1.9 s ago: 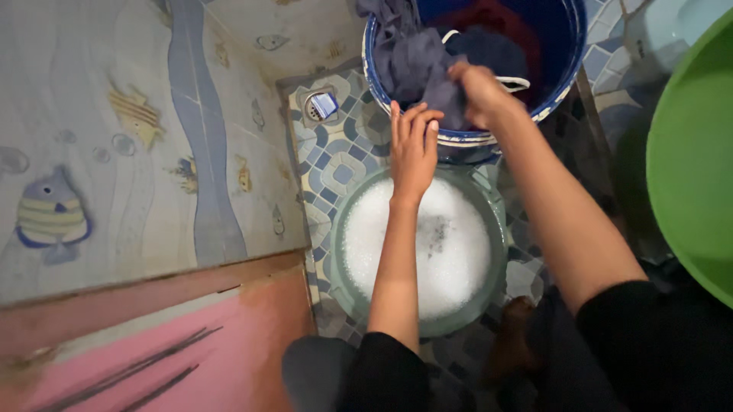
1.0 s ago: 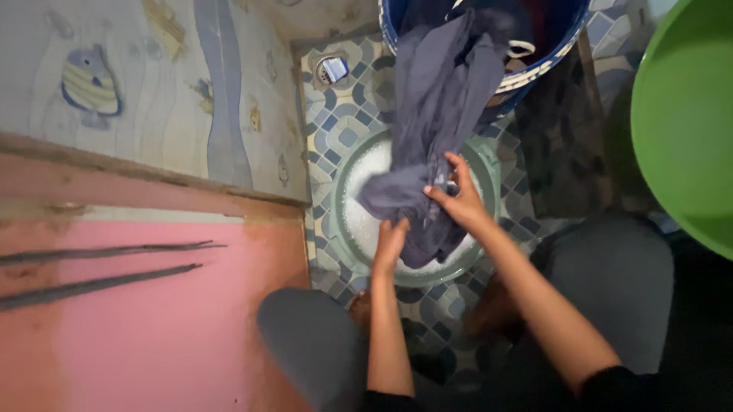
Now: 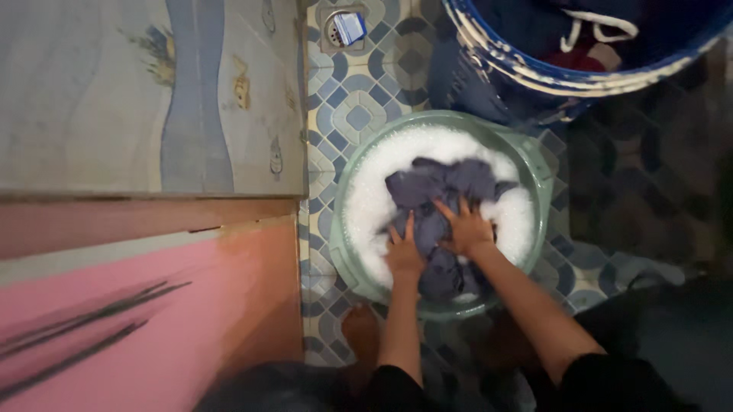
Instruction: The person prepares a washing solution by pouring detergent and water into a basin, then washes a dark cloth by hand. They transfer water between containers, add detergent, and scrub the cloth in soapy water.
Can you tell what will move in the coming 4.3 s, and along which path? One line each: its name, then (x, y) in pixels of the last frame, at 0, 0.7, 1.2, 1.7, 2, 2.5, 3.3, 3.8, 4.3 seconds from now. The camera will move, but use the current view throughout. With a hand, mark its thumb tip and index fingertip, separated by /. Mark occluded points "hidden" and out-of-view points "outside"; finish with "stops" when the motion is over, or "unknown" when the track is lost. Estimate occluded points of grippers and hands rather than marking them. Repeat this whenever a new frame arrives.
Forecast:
dark purple-gray shirt: (439, 212) (443, 226) (426, 208) (429, 227) (425, 223) (476, 204) (444, 228) (483, 255) (447, 226)
left hand: (431, 259)/(410, 213) (420, 221)/(406, 213) (412, 239)/(399, 227) (413, 268)/(401, 241) (397, 242)/(380, 218) (460, 203)/(453, 188) (386, 170)/(385, 160) (461, 233)/(455, 217) (375, 190)/(367, 167)
right hand: (439, 247)/(438, 200) (450, 204)/(453, 190) (465, 230)/(458, 216) (453, 249)/(457, 238) (458, 214)/(457, 207) (503, 171)/(493, 141) (476, 196)/(468, 205) (500, 251)/(487, 226) (477, 202)/(470, 213)

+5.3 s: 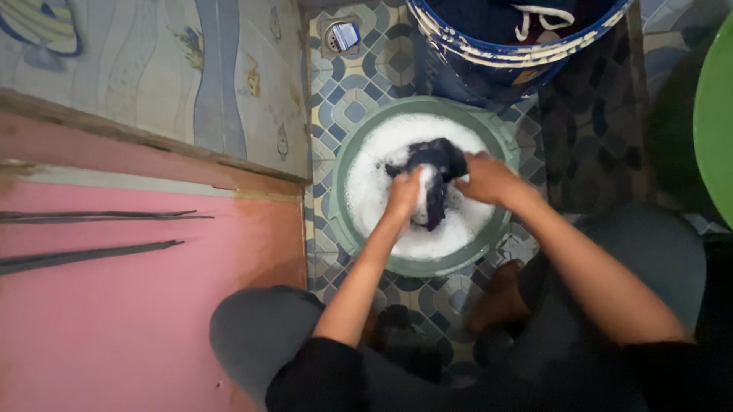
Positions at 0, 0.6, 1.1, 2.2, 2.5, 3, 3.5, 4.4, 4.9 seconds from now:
dark purple-gray shirt: (434, 175) (440, 168) (418, 191) (418, 173) (422, 181) (432, 187) (431, 178) (442, 198) (410, 189)
left hand: (422, 168)/(427, 181) (368, 180)/(370, 163) (415, 163)/(420, 146) (400, 158)/(396, 162) (413, 185)/(402, 171) (445, 199)/(429, 181) (399, 169)/(388, 139) (398, 182)/(408, 178) (385, 160)/(400, 157)
right hand: (450, 184)/(462, 157) (501, 123)/(501, 145) (424, 205)/(419, 195) (437, 217)/(436, 201) (447, 153)/(433, 159) (445, 158)/(446, 168) (467, 172)/(475, 163) (464, 194)/(461, 159) (429, 227)/(421, 192)

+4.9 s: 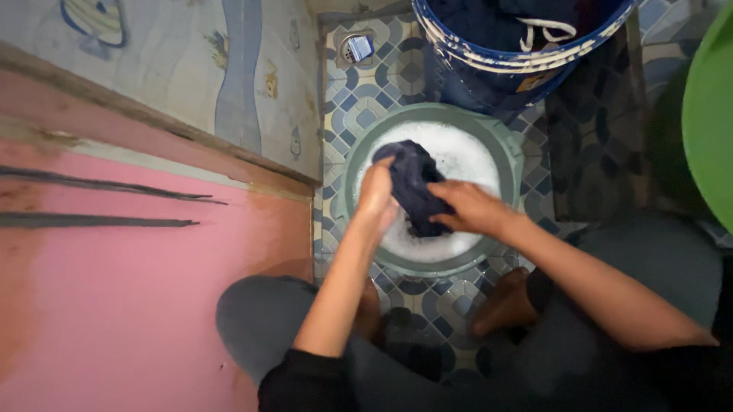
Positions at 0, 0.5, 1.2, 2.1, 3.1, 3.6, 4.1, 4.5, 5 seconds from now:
dark purple-gray shirt: (415, 187) (397, 181) (427, 195) (407, 175) (454, 190) (429, 184) (402, 182) (444, 193) (476, 174)
left hand: (391, 159)/(406, 157) (321, 128)/(338, 123) (417, 210)/(409, 175) (377, 138)/(405, 139) (440, 200)/(433, 167) (430, 155)/(440, 157) (380, 139)/(371, 136) (408, 161)/(407, 157) (437, 165)/(435, 161)
right hand: (432, 223)/(425, 189) (490, 241)/(494, 221) (448, 176)/(426, 166) (458, 227)/(454, 208) (451, 144)/(444, 162) (444, 201)/(447, 174) (437, 207)/(444, 201) (453, 151)/(469, 169) (501, 118)/(507, 150)

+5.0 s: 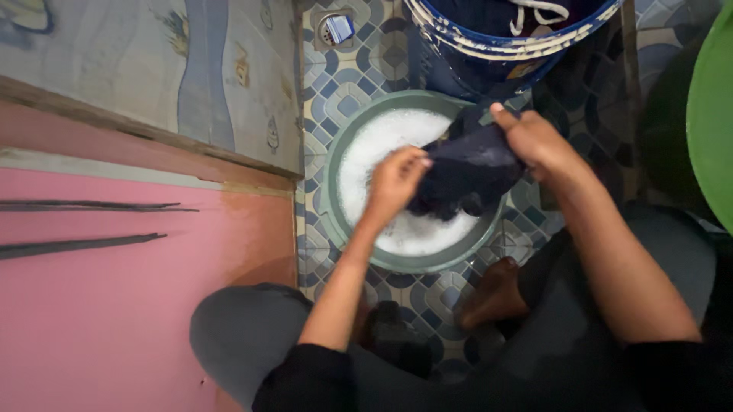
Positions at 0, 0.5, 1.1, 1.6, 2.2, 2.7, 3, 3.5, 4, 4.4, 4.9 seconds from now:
dark purple-gray shirt: (467, 168) (454, 171) (443, 176) (447, 164) (429, 152) (403, 160) (412, 169) (443, 154) (433, 163) (453, 161) (428, 132)
left hand: (427, 160)/(425, 156) (443, 186)/(446, 169) (447, 189)/(443, 176) (384, 142)/(380, 129) (436, 178)/(418, 150) (378, 108)/(368, 93) (377, 139)/(352, 132) (388, 149)/(387, 143) (438, 190)/(438, 188) (426, 199)/(425, 196) (308, 120)/(291, 118)
right hand: (494, 108)/(498, 142) (469, 135)/(443, 165) (460, 143)/(436, 172) (501, 106)/(496, 128) (459, 133)/(441, 133) (437, 206)/(438, 186) (433, 162)/(440, 174) (466, 125)/(452, 124) (443, 145)/(422, 156) (474, 127)/(455, 131) (507, 98)/(499, 99)

